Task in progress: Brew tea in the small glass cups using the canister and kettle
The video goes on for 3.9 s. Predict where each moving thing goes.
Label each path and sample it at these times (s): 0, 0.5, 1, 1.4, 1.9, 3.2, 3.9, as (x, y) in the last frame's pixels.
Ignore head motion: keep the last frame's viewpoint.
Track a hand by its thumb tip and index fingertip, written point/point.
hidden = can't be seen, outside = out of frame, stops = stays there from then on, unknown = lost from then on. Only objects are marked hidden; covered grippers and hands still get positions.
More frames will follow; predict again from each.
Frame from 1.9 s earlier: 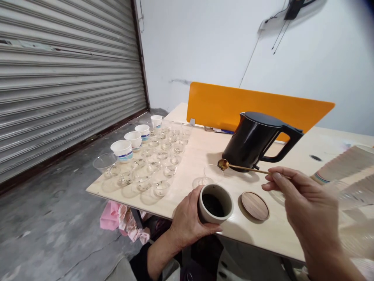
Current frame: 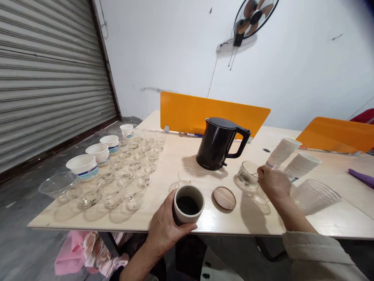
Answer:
beige ceramic tea canister: (188, 206) (188, 205) (191, 207) (186, 209) (185, 209) (184, 158) (187, 159)
round wooden lid: (224, 197) (224, 197) (224, 192) (187, 204) (188, 203) (188, 151) (189, 151)
left hand: (192, 221)/(178, 188) (193, 223)/(178, 189) (196, 227)/(180, 189) (197, 224)/(181, 189) (199, 227)/(182, 188) (200, 231)/(192, 204) (183, 201)/(177, 182)
right hand: (262, 170)/(260, 175) (247, 183)/(251, 175) (219, 194)/(220, 180) (183, 213)/(182, 185) (186, 215)/(183, 186) (185, 159)/(182, 145) (210, 167)/(208, 162)

